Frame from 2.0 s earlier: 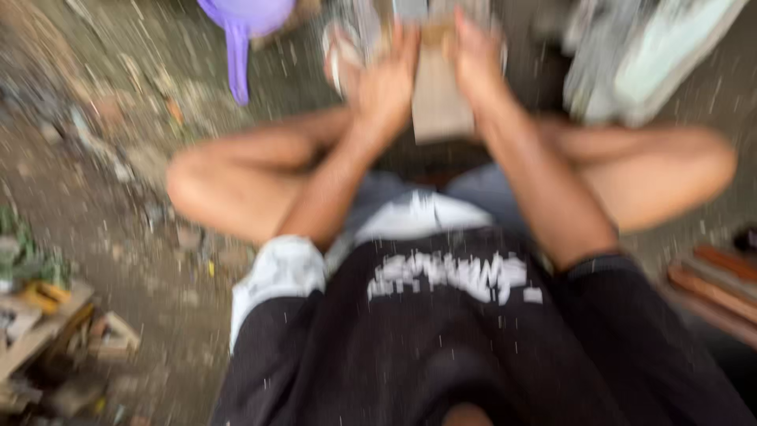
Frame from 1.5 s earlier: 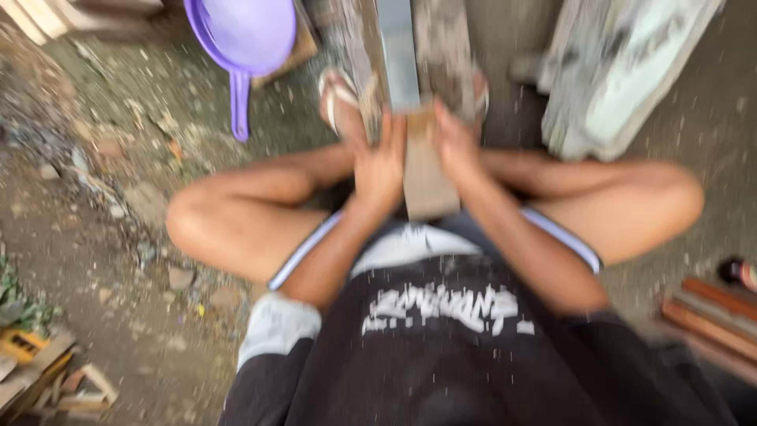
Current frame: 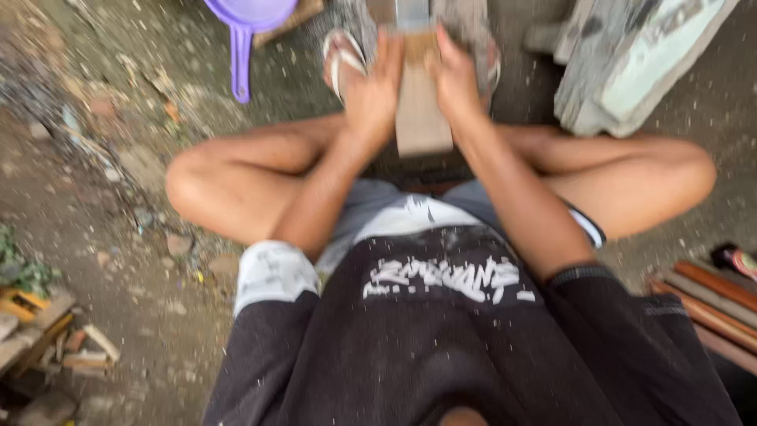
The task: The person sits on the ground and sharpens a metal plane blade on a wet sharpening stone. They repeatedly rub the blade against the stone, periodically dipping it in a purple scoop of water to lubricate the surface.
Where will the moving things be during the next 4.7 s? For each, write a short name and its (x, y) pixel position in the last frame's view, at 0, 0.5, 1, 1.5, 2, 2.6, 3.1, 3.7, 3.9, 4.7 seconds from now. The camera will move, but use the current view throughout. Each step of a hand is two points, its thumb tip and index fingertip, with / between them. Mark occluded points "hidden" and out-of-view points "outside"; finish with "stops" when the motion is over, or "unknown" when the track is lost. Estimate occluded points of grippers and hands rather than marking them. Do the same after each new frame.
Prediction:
plane blade in wooden holder: (421, 92) (439, 129) (440, 139) (424, 61) (422, 50) (443, 131) (438, 149) (430, 121) (419, 116) (434, 114)
left hand: (389, 99)/(394, 53) (409, 123)/(413, 78) (406, 124)/(415, 81) (392, 103)/(399, 68) (384, 62)/(393, 15) (406, 122)/(409, 76) (404, 125)/(411, 82) (396, 100)/(400, 63) (389, 89)/(388, 50) (354, 107)/(338, 66)
right hand: (429, 92)/(430, 67) (444, 100)/(453, 70) (447, 99)/(457, 70) (440, 105)/(440, 82) (433, 47)/(437, 18) (447, 96)/(456, 62) (443, 112)/(452, 88) (448, 60)/(466, 45) (438, 61)/(429, 60) (454, 110)/(464, 60)

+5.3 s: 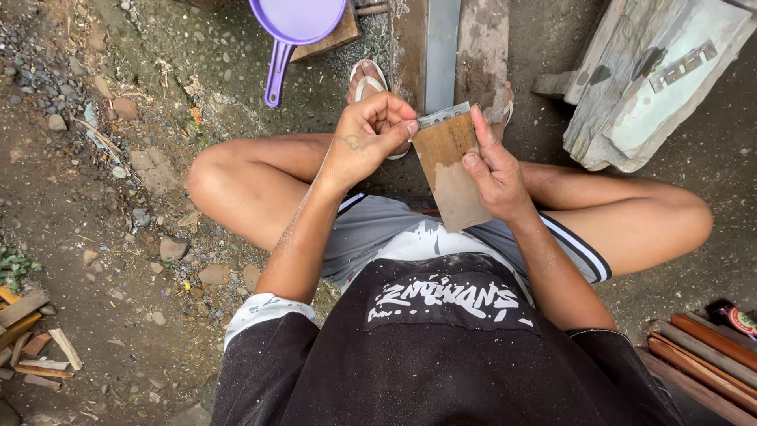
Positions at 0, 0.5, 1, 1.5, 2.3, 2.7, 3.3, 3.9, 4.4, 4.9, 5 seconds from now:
plane blade in wooden holder: (455, 167) (451, 170) (452, 179) (444, 159) (461, 130) (459, 118) (457, 106) (483, 136) (475, 152) (466, 143) (473, 141)
left hand: (414, 126)/(412, 119) (420, 117)/(415, 117) (442, 117)/(434, 95) outside (377, 13)/(384, 20) outside (418, 32)/(427, 44) (389, 23)/(387, 27) outside (428, 43)/(430, 64) (430, 60)/(434, 67)
right hand: (467, 157)/(477, 112) (462, 159)/(469, 115) (458, 164)/(463, 119) (454, 144)/(459, 98) (468, 105)/(478, 67) (466, 91)/(474, 60) (461, 81)/(469, 45) (485, 114)/(497, 70) (480, 131)/(494, 91) (475, 123)/(490, 87) (481, 124)/(497, 88)

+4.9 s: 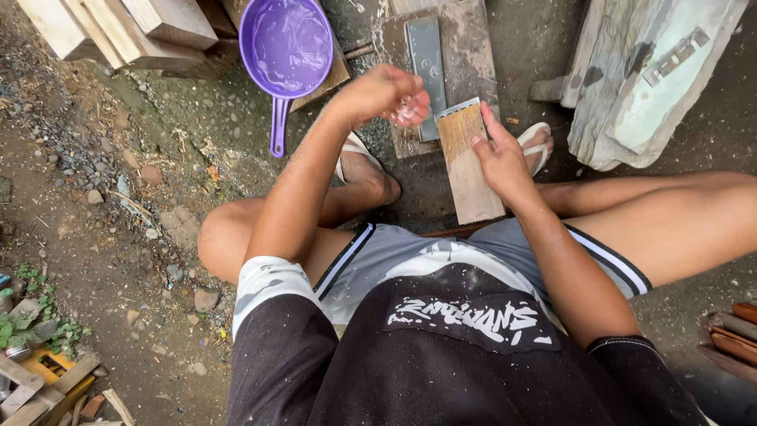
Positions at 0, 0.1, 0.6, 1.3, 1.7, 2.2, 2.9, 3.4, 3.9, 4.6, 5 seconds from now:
plane blade in wooden holder: (470, 161) (476, 158) (481, 176) (485, 183) (487, 175) (514, 187) (503, 166) (494, 162) (485, 156) (483, 159) (483, 165)
left hand: (416, 76)/(421, 93) (420, 91)/(426, 96) (437, 144)/(436, 114) (451, 128)/(454, 132) (442, 138)/(457, 134) (490, 243)/(542, 201) (469, 183)/(506, 156) (458, 185)/(498, 152) (460, 174)/(488, 123) (493, 168)/(511, 137) (490, 172)/(502, 154)
right hand: (475, 140)/(484, 103) (481, 141)/(491, 103) (494, 164)/(504, 116) (495, 175)/(509, 126) (497, 170)/(516, 124) (548, 137)/(490, 137) (488, 138)/(465, 131) (498, 130)/(458, 134) (492, 121)/(462, 117) (482, 126)/(454, 126) (472, 139)/(450, 132)

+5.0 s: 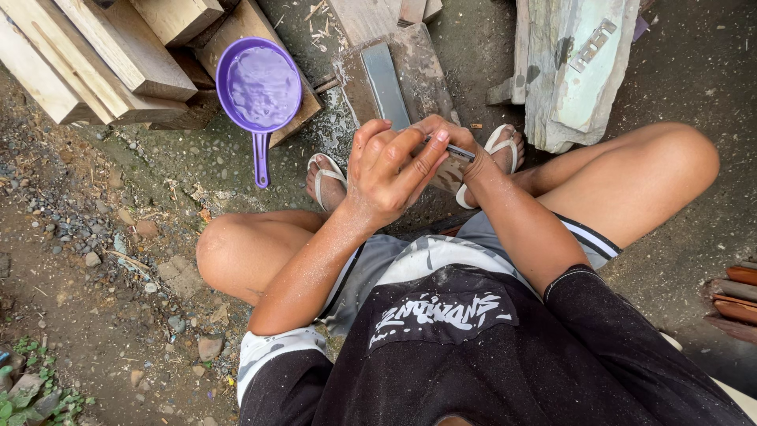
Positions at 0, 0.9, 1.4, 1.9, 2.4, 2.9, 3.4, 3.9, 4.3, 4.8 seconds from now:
plane blade in wooden holder: (448, 162) (447, 162) (449, 167) (454, 168) (420, 169) (416, 167) (415, 163) (403, 145) (401, 146) (422, 176)
left hand: (443, 156)/(446, 134) (456, 173)/(437, 133) (456, 178)/(438, 142) (438, 175)/(431, 139) (397, 158)/(371, 133) (395, 150)/(376, 136) (391, 139)/(375, 126) (386, 141)/(379, 130) (384, 138)/(379, 128) (395, 146)/(386, 134)
right hand: (434, 140)/(414, 138) (437, 138)/(412, 141) (442, 143)/(405, 151) (462, 147)/(427, 133) (426, 144)/(428, 111) (420, 144)/(418, 121) (415, 140)/(417, 115) (412, 138)/(413, 113) (412, 135)/(412, 111) (420, 146)/(422, 121)

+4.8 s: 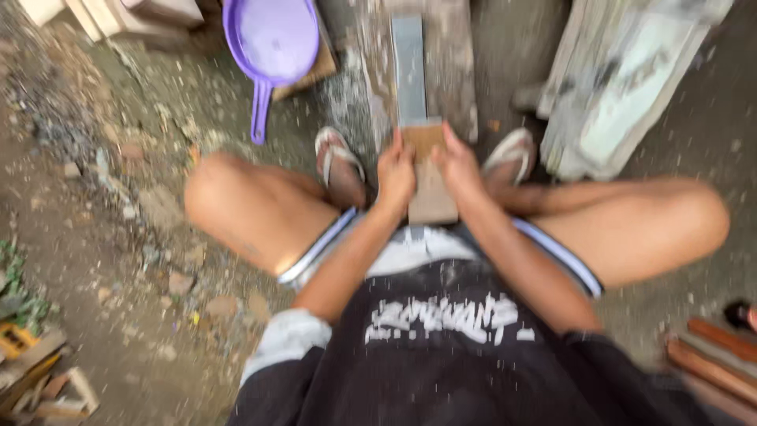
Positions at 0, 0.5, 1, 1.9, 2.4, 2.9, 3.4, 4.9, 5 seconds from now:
plane blade in wooden holder: (428, 172) (423, 153) (429, 159) (425, 193) (416, 128) (413, 186) (409, 168) (402, 138) (407, 149)
left hand: (407, 135)/(402, 120) (400, 120)/(398, 106) (402, 131)/(399, 114) (407, 151)/(410, 142) (392, 114)/(395, 117) (388, 153)/(392, 141) (384, 138)/(388, 135) (381, 116)/(390, 114) (384, 124)/(391, 122)
right hand: (433, 140)/(441, 114) (435, 121)/(435, 101) (436, 134)/(441, 108) (429, 135)/(436, 110) (424, 159)/(430, 135) (419, 149)/(414, 132) (416, 142)/(417, 124) (413, 141)/(418, 116) (412, 138)/(417, 112)

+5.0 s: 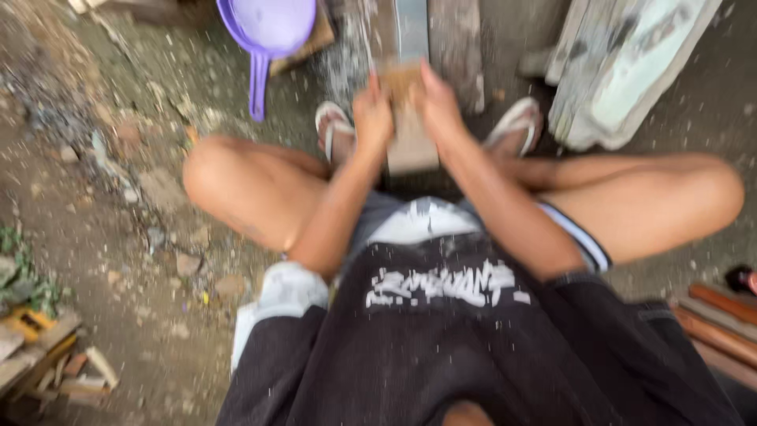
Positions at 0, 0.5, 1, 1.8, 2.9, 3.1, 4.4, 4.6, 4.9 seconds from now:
plane blade in wooden holder: (408, 118) (417, 164) (424, 113) (434, 105) (432, 121) (437, 140) (435, 122) (430, 117) (432, 145)
left hand: (385, 91)/(392, 90) (397, 126)/(395, 109) (400, 98)/(402, 85) (409, 98)/(389, 54) (410, 108)/(392, 68) (419, 121)/(403, 99) (405, 83)/(409, 88) (404, 100)/(408, 103) (407, 98)/(411, 96)
right hand: (414, 107)/(419, 79) (425, 119)/(425, 98) (435, 90)/(430, 77) (450, 102)/(477, 46) (447, 115)/(472, 62) (444, 120)/(452, 89) (442, 95)/(446, 68) (438, 116)/(444, 94) (445, 102)/(447, 87)

